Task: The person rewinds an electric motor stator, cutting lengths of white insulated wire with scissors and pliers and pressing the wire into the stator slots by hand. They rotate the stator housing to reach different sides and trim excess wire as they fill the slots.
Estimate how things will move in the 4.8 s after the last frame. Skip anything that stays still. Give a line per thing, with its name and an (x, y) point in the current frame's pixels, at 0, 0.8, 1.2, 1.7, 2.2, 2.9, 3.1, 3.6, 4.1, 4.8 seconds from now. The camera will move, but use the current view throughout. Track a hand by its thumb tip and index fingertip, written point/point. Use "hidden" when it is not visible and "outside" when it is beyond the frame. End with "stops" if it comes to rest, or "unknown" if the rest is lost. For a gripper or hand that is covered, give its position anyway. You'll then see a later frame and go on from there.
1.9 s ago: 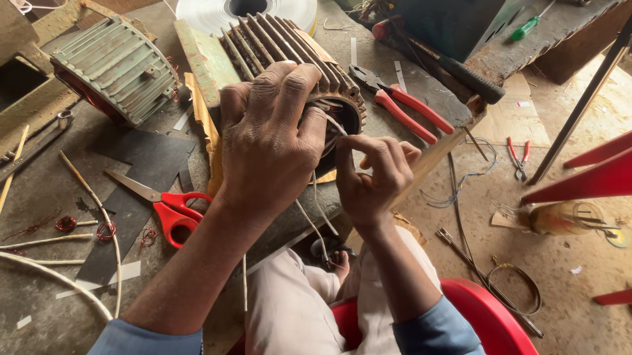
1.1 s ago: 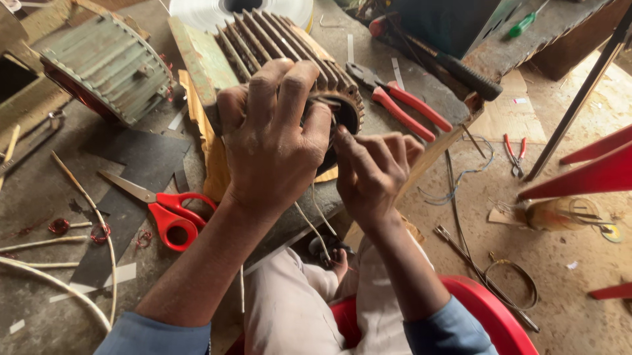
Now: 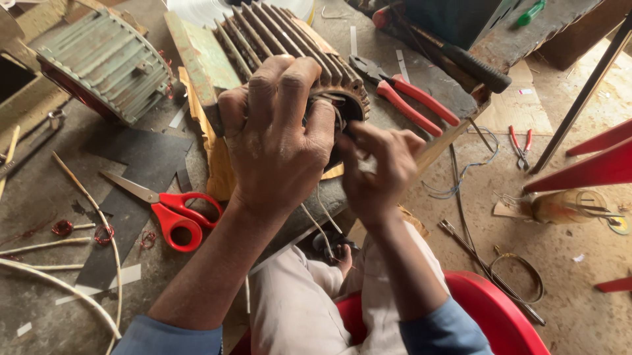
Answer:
red-handled scissors: (166, 203) (166, 203) (166, 203) (166, 203) (166, 203) (166, 203) (166, 203) (158, 217) (154, 185) (168, 233)
white insulating sleeve: (47, 243) (47, 243) (47, 243) (47, 243) (47, 243) (47, 243) (47, 243) (47, 243) (47, 243) outside
left hand: (317, 109)/(312, 112) (312, 104)/(311, 100) (313, 95)/(310, 83) (328, 334)/(314, 301) (239, 300)/(222, 278) outside/(279, 329) (163, 344)/(143, 335) outside (80, 343)/(92, 316) (85, 280)/(71, 269)
right hand: (346, 135)/(358, 124) (338, 121)/(326, 117) (328, 123)/(320, 117) (364, 254)/(361, 204) (497, 268)/(498, 256) (398, 293)/(389, 281) (361, 287)/(349, 272) (211, 229)/(205, 200) (199, 201)/(191, 162) (216, 256)/(187, 219)

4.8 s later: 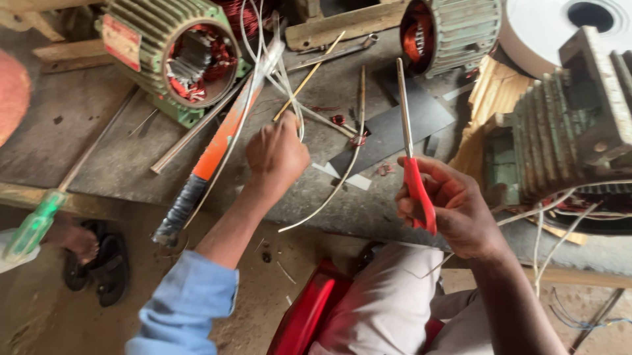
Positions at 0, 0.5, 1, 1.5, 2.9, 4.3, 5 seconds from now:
red-handled scissors: (411, 166) (341, 196) (338, 189) (374, 137) (385, 136) stops
white insulating sleeve: (301, 111) (254, 158) (250, 181) (256, 176) outside (449, 330) (453, 334)
white insulating sleeve offcut: hidden (313, 63) (366, 109) stops
left hand: (295, 141)/(293, 128) (262, 150)/(267, 132) (274, 162)/(275, 136) (279, 151)/(290, 141) (366, 354)/outside (412, 325)/(408, 320) (411, 334)/(408, 325)
right hand: (408, 205)/(403, 161) (355, 216)/(338, 197) (347, 210)/(331, 192) (380, 164)/(385, 144) (493, 266)/(469, 261) outside (445, 339)/(441, 330)

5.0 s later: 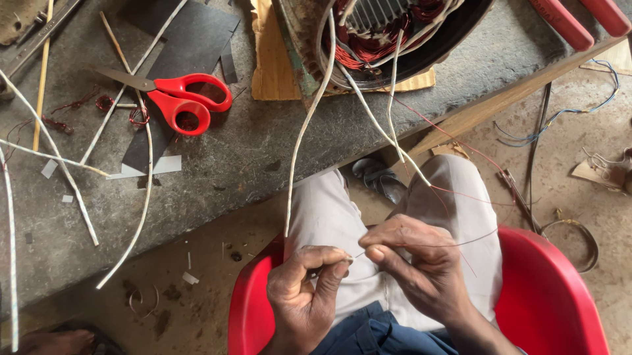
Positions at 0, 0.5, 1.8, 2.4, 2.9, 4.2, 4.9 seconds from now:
white insulating sleeve: (346, 260) (333, 267) (330, 264) (294, 262) (316, 266) (328, 225) (368, 250)
left hand: (344, 265)/(338, 259) (346, 269)/(334, 252) (337, 255)/(341, 240) (358, 265)/(361, 242) (365, 254)/(363, 237) (349, 201)/(357, 225) (365, 290)/(367, 273)
right hand: (373, 251)/(368, 244) (388, 249)/(379, 244) (390, 268)/(389, 264) (434, 240)/(390, 225) (368, 249)/(363, 240) (353, 186)/(354, 189) (336, 317)/(335, 316)

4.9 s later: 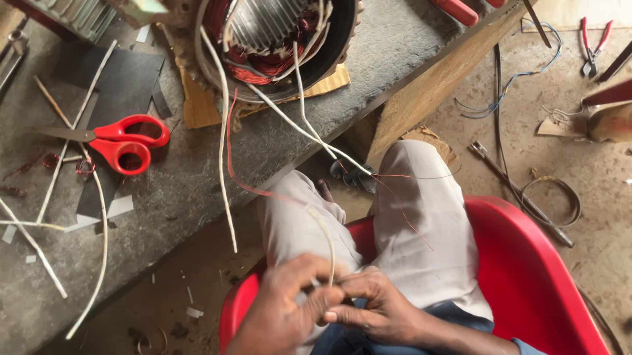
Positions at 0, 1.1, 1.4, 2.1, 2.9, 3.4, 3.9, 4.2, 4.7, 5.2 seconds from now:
white insulating sleeve: (329, 247) (251, 143) (238, 143) (269, 128) (262, 133) stops
left hand: (339, 285)/(341, 268) (263, 130)/(279, 108) (230, 115)/(239, 77) (249, 86)/(260, 59) (253, 121)/(288, 119) (291, 248)/(279, 204) (227, 229)/(226, 200) (255, 255)/(270, 236) (279, 272)/(284, 247) (267, 243)/(239, 241)
right hand: (324, 317)/(324, 317) (334, 332)/(317, 327) (340, 317)/(320, 312) (363, 311)/(344, 304) (371, 317)/(354, 313) (461, 262)/(452, 228) (366, 183)/(367, 134) (397, 203)/(382, 190) (414, 220)/(399, 215) (408, 242)/(399, 238)

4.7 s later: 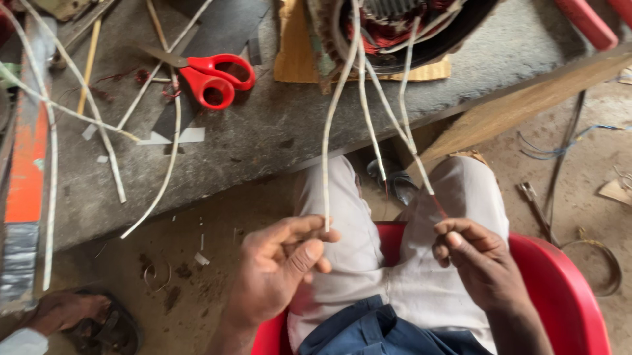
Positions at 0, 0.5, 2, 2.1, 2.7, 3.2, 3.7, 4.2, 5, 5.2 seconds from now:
left hand: (318, 245)/(327, 223) (311, 215)/(287, 204) (425, 243)/(399, 194) (423, 225)/(406, 182) (405, 179)/(412, 177) (411, 191)/(412, 199) (416, 270)/(419, 268) (353, 289)/(355, 279) (284, 285)/(270, 241) (298, 166)/(252, 87)
right hand: (455, 239)/(439, 230) (440, 258)/(432, 252) (397, 103)/(434, 47) (406, 105)/(435, 50) (417, 98)/(446, 43) (426, 67)/(457, 52) (409, 81)/(449, 24) (539, 285)/(576, 260) (560, 248)/(574, 231) (597, 144)/(614, 104)

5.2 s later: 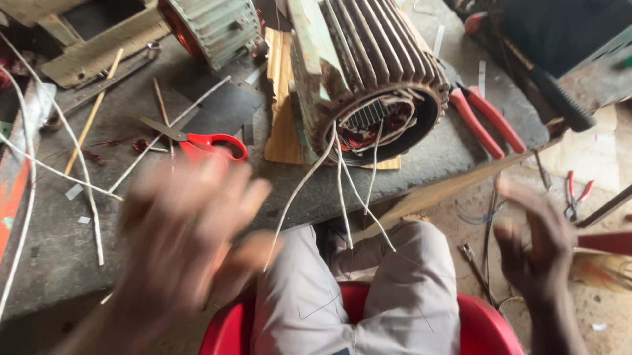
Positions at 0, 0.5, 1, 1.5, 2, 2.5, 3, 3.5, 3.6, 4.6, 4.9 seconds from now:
rusty finned motor stator with lead wires: (367, 81) (374, 90) (358, 37) outside (334, 38) (379, 59) (357, 25) outside stops
left hand: (284, 238)/(254, 177) (352, 89)/(349, 83) outside (329, 47)/(335, 64) (249, 82)/(264, 126) (305, 109)/(326, 145) (289, 13)/(305, 59) (174, 282)/(183, 296) (220, 326)/(229, 328) (392, 154)/(389, 143) (381, 160)/(382, 148)
right hand: (500, 221)/(507, 192) (446, 96)/(410, 59) outside/(399, 6) (356, 18)/(323, 37) (342, 41)/(335, 57) (369, 67)/(360, 85) (363, 34)/(363, 68) (531, 179)/(516, 186) (606, 155)/(556, 174) (480, 211)/(456, 199) (618, 256)/(574, 248)

